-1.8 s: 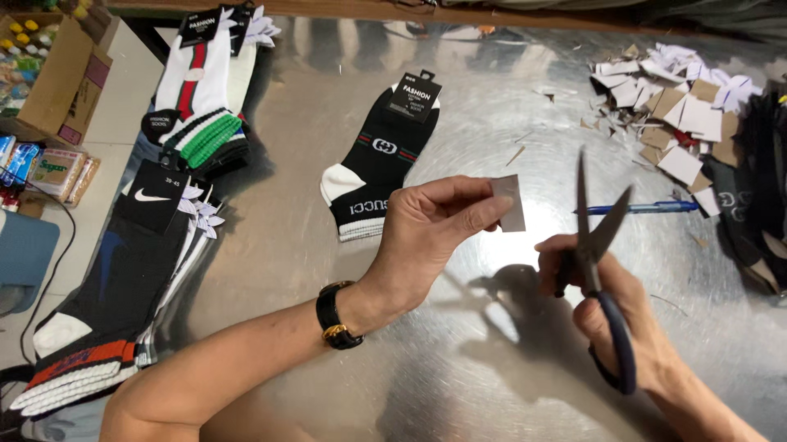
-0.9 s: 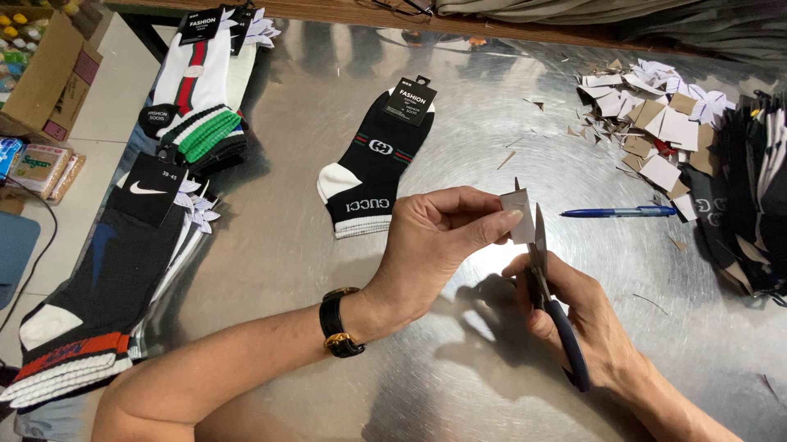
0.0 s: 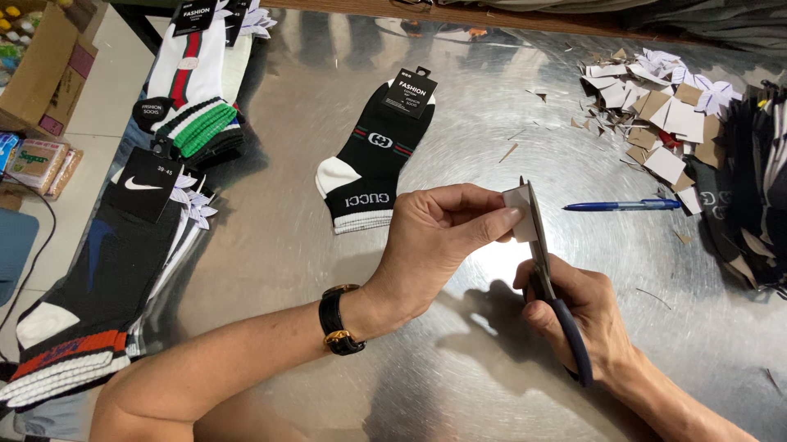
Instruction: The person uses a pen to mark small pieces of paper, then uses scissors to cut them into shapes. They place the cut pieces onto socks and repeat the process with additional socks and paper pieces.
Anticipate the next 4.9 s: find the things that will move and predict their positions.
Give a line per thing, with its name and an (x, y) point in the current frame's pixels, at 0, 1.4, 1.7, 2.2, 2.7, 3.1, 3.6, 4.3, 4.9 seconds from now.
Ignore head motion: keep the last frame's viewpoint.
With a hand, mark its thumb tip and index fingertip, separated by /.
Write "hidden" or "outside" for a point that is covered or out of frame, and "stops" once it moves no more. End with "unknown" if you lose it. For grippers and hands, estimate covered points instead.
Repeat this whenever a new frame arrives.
dark blue-handled scissors: (546, 280) (552, 272) (551, 273) (549, 272) (549, 272) (550, 275) (555, 274) (559, 274) (592, 240)
small white paper piece: (521, 214) (526, 221) (534, 227) (533, 229) (532, 230) (528, 231) (522, 235) (507, 239) (521, 254)
left hand: (508, 221)/(514, 214) (516, 229)/(527, 215) (516, 232)/(524, 219) (517, 235)/(523, 225) (515, 235)/(525, 225) (515, 234)/(523, 221) (515, 232)/(525, 221) (509, 234)/(515, 229) (522, 265)/(527, 258)
right hand: (528, 307)/(523, 292) (542, 302)/(515, 271) (539, 303)/(512, 262) (539, 306)/(518, 279) (547, 305)/(519, 287) (541, 305)/(525, 291) (550, 307)/(537, 298) (553, 310)/(548, 304) (591, 265)/(549, 257)

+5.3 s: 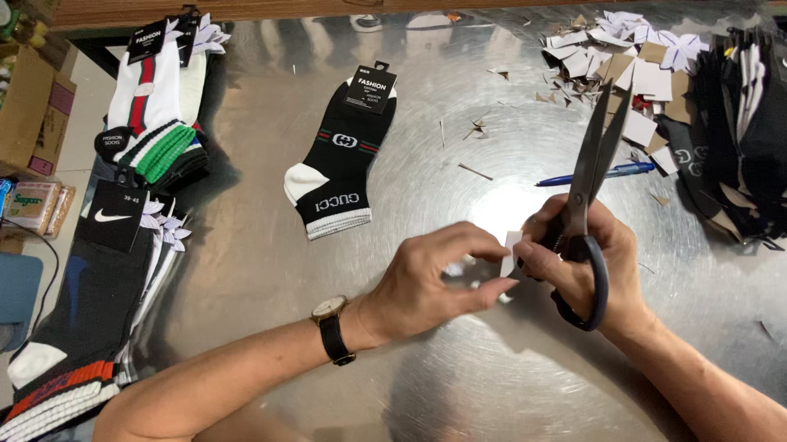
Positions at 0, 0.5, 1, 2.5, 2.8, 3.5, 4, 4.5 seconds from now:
dark blue-handled scissors: (578, 214) (548, 249) (521, 270) (524, 266) (533, 261) (520, 272) stops
small white paper piece: (512, 254) (485, 214) (481, 209) (485, 210) (482, 206) (479, 208) stops
left hand: (505, 286)/(506, 263) (479, 223)/(487, 208) (472, 222)/(475, 208) (476, 222)/(479, 210) (472, 217)/(476, 206) (472, 222)/(473, 211) stops
right hand: (523, 250)/(535, 222) (551, 287)/(509, 249) (510, 307)/(493, 273) (511, 302)/(510, 287) (520, 290)/(511, 282) (518, 308)/(490, 275) (524, 306)/(493, 276) (527, 306)/(495, 282)

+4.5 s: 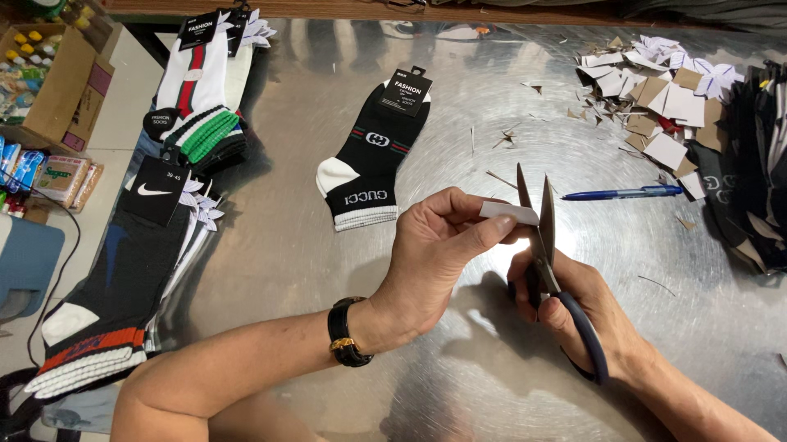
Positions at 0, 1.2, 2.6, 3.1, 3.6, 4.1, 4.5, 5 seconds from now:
dark blue-handled scissors: (546, 270) (556, 268) (601, 229) (567, 278) (566, 219) (560, 174) (568, 227) (549, 231)
small white paper piece: (509, 212) (506, 210) (526, 240) (458, 152) (473, 151) (475, 180) (472, 156) (480, 166)
left hand: (501, 224)/(501, 215) (500, 221)/(497, 212) (519, 247)/(530, 242) (457, 161)/(458, 172) (475, 162)/(476, 168) (467, 186)/(470, 181) (465, 167)/(463, 165) (471, 176)/(467, 173)
right hand: (552, 306)/(516, 284) (564, 308)/(547, 303) (549, 252)/(557, 229) (541, 252)/(533, 296) (542, 191)/(547, 245) (553, 179)/(534, 195) (572, 256)/(529, 222) (571, 277)/(502, 231)

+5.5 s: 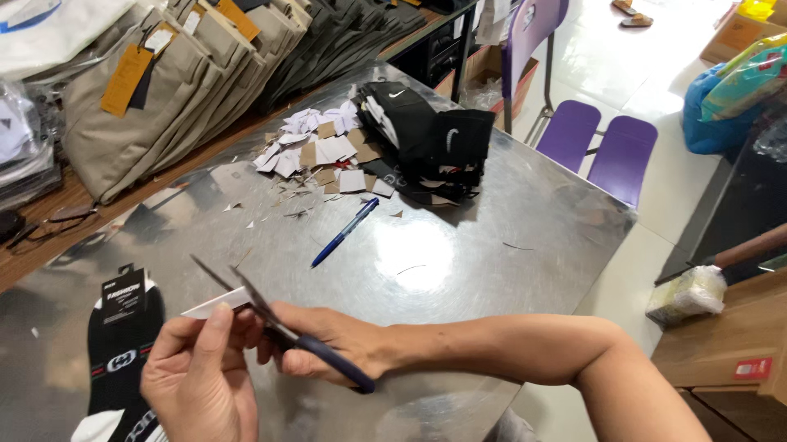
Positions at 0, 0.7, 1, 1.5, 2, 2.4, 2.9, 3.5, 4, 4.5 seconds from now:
dark blue-handled scissors: (280, 328) (290, 314) (290, 315) (292, 316) (294, 314) (296, 313) (301, 311) (300, 310) (305, 306) (314, 300)
small white paper piece: (218, 303) (243, 287) (241, 290) (236, 294) (237, 293) (236, 292) (236, 289) (228, 290) (232, 287) (237, 284)
left hand: (224, 306)/(219, 310) (236, 301)/(244, 295) (232, 304)/(245, 295) (229, 306)/(245, 300) (230, 306)/(248, 303) (231, 304)/(243, 301) (234, 300)/(243, 296) (227, 303)/(232, 295) (232, 299)/(234, 292) (235, 293)/(236, 286)
right hand: (290, 362)/(256, 339) (307, 352)/(276, 326) (305, 354)/(278, 325) (303, 359)/(275, 322) (307, 354)/(286, 332) (309, 350)/(292, 333) (313, 346)/(299, 329) (314, 348)/(306, 330) (318, 342)/(318, 331) (318, 337)/(322, 319)

